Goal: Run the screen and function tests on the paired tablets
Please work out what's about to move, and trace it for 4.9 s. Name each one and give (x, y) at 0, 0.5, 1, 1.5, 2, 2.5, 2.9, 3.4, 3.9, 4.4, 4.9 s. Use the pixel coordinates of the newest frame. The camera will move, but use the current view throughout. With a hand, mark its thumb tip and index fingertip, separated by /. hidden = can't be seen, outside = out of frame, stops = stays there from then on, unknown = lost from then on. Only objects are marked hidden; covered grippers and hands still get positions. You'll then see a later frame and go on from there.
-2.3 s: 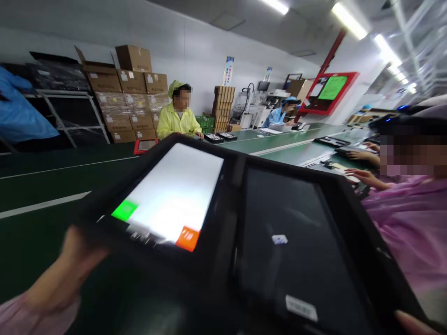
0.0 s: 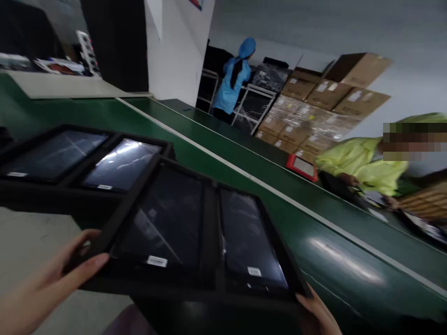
black foam tray with two tablets: hidden (262, 272) (265, 266) (265, 266) (265, 266) (265, 266) (265, 266) (266, 263) (266, 261) (271, 260) (273, 262)

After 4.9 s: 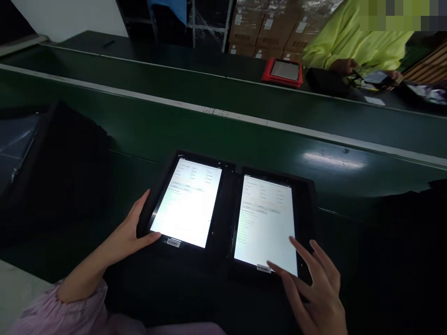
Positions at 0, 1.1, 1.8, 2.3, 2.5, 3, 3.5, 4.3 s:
left hand: (161, 229)/(146, 190) (158, 219)/(152, 186) (156, 216)/(151, 188) (160, 218)/(153, 185) (160, 215)/(153, 185) (154, 178)/(157, 174) (152, 180)/(155, 175) (151, 181)/(156, 174)
right hand: (280, 277)/(270, 263) (268, 276)/(254, 263) (278, 274)/(263, 261) (254, 265)/(243, 257) (270, 261)/(259, 253) (285, 220)/(277, 212) (290, 220)/(282, 213) (302, 222)/(286, 217)

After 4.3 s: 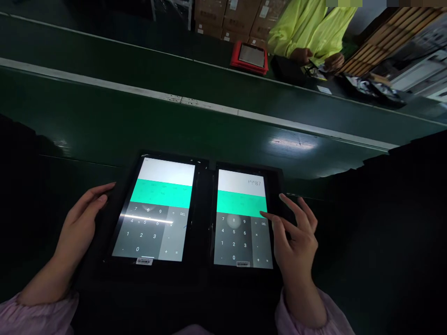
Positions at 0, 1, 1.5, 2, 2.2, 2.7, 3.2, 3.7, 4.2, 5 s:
black foam tray with two tablets: (203, 216) (203, 216) (199, 224) (197, 228) stops
left hand: (108, 195)/(114, 186) (129, 195)/(128, 177) (131, 206)/(132, 183) (139, 211)/(132, 182) (143, 211)/(133, 182) (137, 208)/(133, 183) (132, 210)/(132, 183) (119, 203)/(121, 180) (142, 189)/(130, 162) (135, 183)/(132, 161)
right hand: (274, 216)/(260, 212) (243, 215)/(231, 210) (192, 208)/(185, 205) (190, 212)/(181, 207) (166, 229)/(152, 220) (189, 211)/(181, 205) (188, 211)/(179, 204) (243, 207)/(235, 200) (250, 207)/(241, 199) (233, 219)/(218, 212)

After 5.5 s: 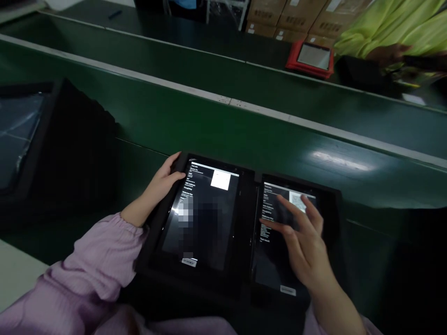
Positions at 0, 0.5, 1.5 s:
left hand: (185, 172)/(183, 151) (195, 181)/(181, 149) (186, 166)/(183, 145)
right hand: (282, 226)/(262, 220) (310, 220)/(287, 209) (301, 217)/(284, 213)

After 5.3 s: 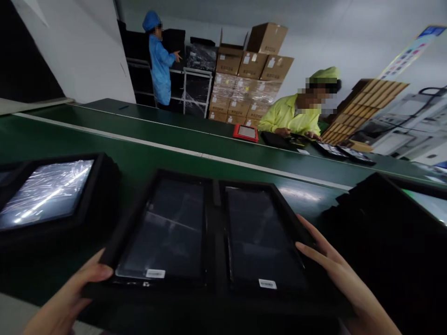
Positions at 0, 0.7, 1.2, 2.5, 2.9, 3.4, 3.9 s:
black foam tray with two tablets: (217, 240) (226, 240) stops
left hand: (126, 249)/(134, 240) (218, 227)/(217, 200) (219, 197)/(216, 180) unknown
right hand: (301, 236)/(294, 219) (271, 238)/(276, 233) (267, 211)/(270, 209) (286, 226)/(279, 224) (270, 252)/(261, 246) (288, 234)/(278, 233) (290, 285)/(274, 279)

